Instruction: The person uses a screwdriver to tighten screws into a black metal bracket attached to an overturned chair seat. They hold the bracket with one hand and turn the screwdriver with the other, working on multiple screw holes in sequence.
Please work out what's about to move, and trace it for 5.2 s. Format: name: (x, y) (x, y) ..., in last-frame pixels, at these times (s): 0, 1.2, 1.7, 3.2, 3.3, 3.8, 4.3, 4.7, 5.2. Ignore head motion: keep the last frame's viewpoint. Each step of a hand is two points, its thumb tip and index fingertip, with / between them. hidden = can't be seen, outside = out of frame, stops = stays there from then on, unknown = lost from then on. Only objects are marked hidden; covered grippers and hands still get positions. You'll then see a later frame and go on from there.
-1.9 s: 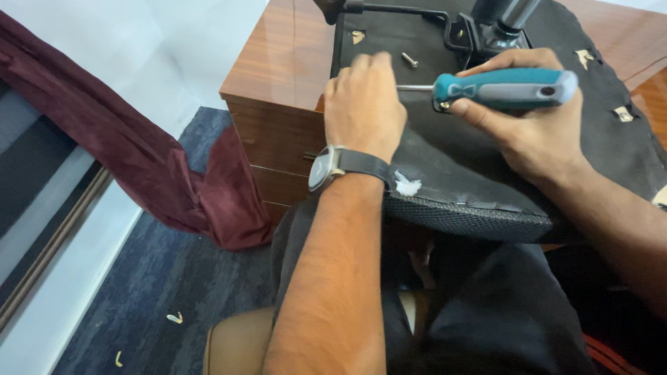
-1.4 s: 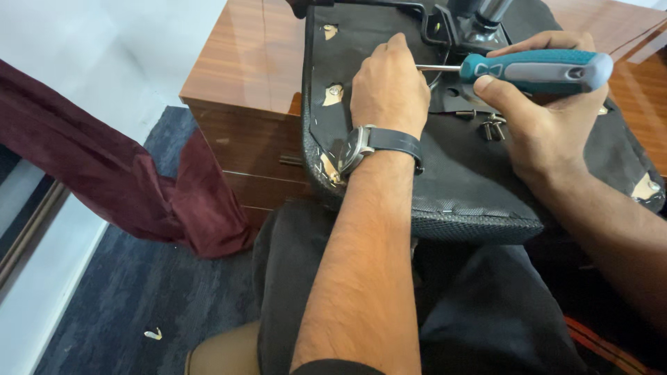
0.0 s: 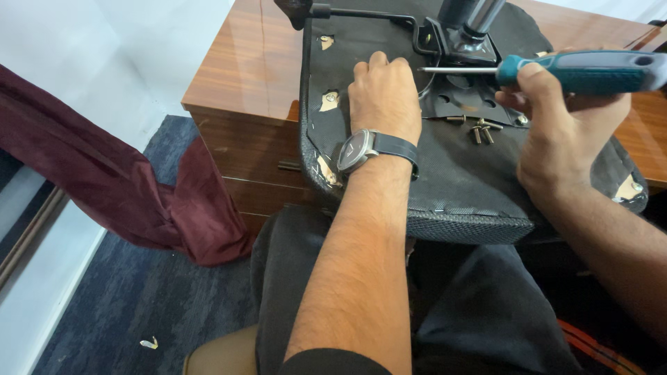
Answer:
teal and gray screwdriver: (558, 72) (556, 92) (531, 96) (547, 77) (542, 67) (519, 74) (539, 76) (541, 66) (550, 67)
left hand: (401, 84)/(402, 77) (474, 98)/(477, 96) (461, 98)/(470, 89) (460, 94)/(463, 97) (456, 101)/(461, 95) (466, 97)/(471, 90) (464, 98)/(469, 86) (466, 96)/(469, 79) (469, 98)/(468, 79)
right hand: (532, 80)/(564, 61) (501, 91)/(511, 85) (486, 112)/(528, 76) (487, 99)/(505, 60) (500, 95)/(508, 63) (485, 106)/(497, 79) (479, 94)/(493, 88) (487, 96)/(500, 68) (483, 88)/(498, 65)

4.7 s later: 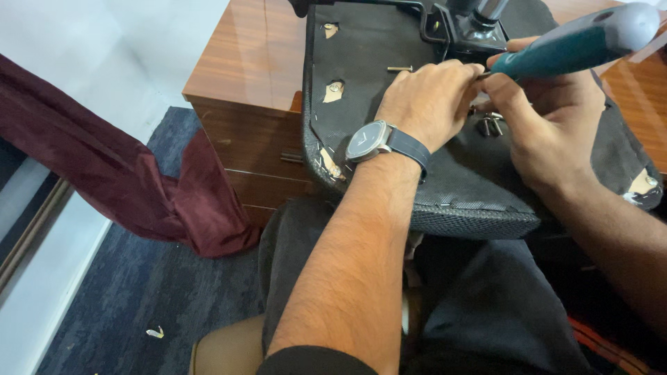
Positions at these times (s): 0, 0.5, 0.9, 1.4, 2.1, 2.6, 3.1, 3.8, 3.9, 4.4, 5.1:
teal and gray screwdriver: (558, 52) (567, 54) (560, 47) (575, 59) (559, 58) (562, 75) (572, 58) (559, 62) (558, 76) (531, 73) (573, 67)
left hand: (476, 85)/(479, 67) (479, 88)/(478, 68) (472, 90)/(471, 82) (475, 87)/(470, 88) (471, 88)/(467, 91) (474, 89)/(478, 79) (476, 85)/(464, 94) (471, 87)/(467, 90) (468, 99)/(468, 90) (467, 92)/(459, 90) (478, 90)/(465, 95)
right hand: (499, 85)/(514, 55) (494, 77)/(511, 52) (497, 79)/(519, 50) (494, 78)/(496, 57) (485, 91)/(483, 78) (485, 93)/(490, 74) (492, 90)/(488, 77) (481, 83)/(480, 72) (477, 95)/(480, 85) (475, 92)/(472, 77) (485, 85)/(485, 78)

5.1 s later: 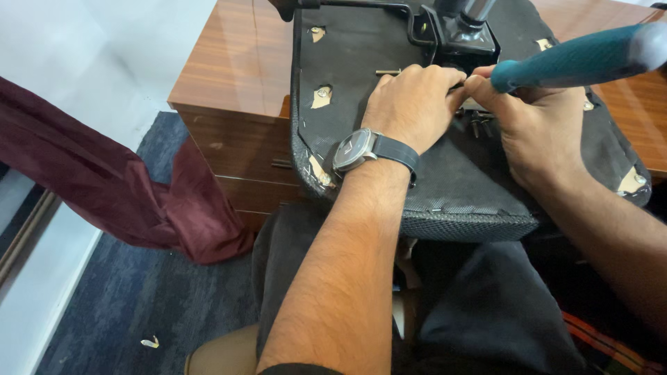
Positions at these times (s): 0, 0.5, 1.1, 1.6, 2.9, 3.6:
teal and gray screwdriver: (560, 65) (549, 65) (560, 60) (546, 56) (538, 67) (557, 44)
left hand: (467, 88)/(455, 94) (465, 88)/(455, 92) (469, 83)/(452, 95) (463, 84)/(451, 90) (462, 88)/(451, 92) (473, 84)/(462, 82)

